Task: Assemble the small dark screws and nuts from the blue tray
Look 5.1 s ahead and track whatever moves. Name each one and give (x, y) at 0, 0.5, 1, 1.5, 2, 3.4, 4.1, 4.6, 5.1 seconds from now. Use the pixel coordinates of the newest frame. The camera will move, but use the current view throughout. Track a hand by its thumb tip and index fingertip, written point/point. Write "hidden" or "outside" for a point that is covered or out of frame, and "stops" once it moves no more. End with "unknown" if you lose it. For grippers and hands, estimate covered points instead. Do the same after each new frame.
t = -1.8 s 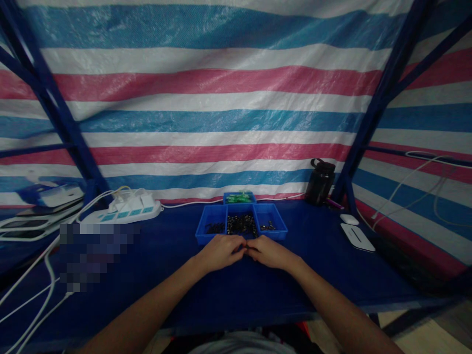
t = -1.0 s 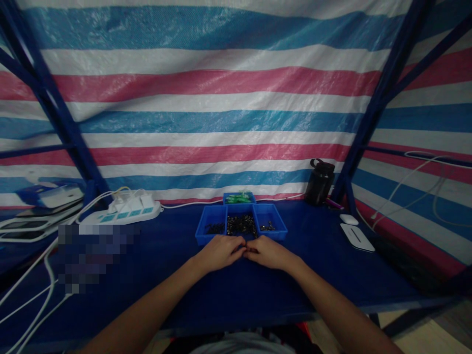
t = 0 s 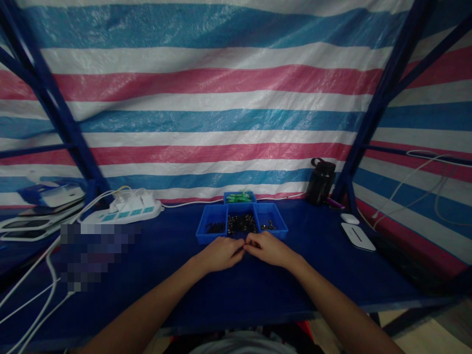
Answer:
left hand: (243, 253)/(242, 253) (243, 252)/(241, 252) (242, 251)/(240, 251) (244, 249)/(245, 247) (241, 252)/(240, 252) (244, 250)/(246, 250) (227, 225)/(228, 227) (221, 221)/(222, 223) (221, 223)/(223, 223)
right hand: (247, 248)/(248, 250) (247, 248)/(247, 250) (248, 251)/(250, 256) (250, 248)/(248, 252) (249, 249)/(250, 250) (247, 249)/(245, 254) (247, 253)/(242, 236) stops

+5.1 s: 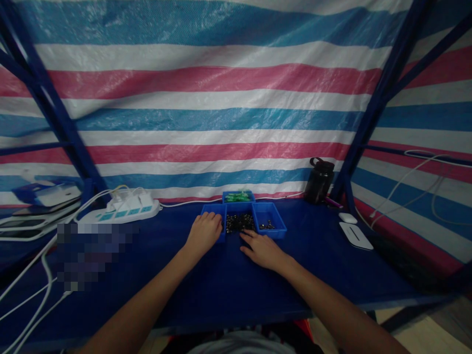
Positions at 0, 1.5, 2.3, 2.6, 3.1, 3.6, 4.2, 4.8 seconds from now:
left hand: (220, 222)/(221, 223) (240, 253)/(239, 254) (240, 249)/(237, 252) (240, 252)/(239, 251) (239, 251)/(238, 252) (237, 250)/(236, 252) (239, 248)/(236, 250) (240, 246)/(236, 250)
right hand: (242, 248)/(239, 234) (248, 252)/(241, 246) (248, 250)/(245, 250) stops

